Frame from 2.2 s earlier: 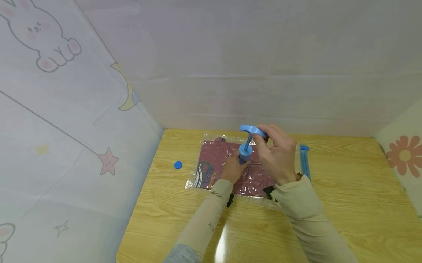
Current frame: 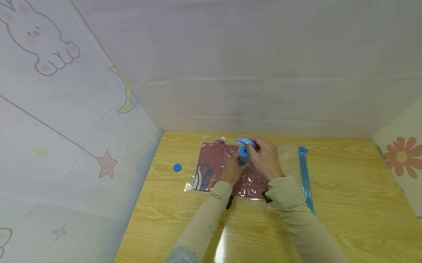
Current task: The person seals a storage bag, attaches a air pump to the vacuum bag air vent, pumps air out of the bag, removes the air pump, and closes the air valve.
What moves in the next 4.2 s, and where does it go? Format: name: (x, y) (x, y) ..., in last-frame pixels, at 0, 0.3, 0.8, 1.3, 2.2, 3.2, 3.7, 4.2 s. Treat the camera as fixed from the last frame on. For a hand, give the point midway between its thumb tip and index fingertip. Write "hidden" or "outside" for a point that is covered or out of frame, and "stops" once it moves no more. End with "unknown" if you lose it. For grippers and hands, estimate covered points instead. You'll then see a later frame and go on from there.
right hand: (251, 142) (251, 145) (251, 147) stops

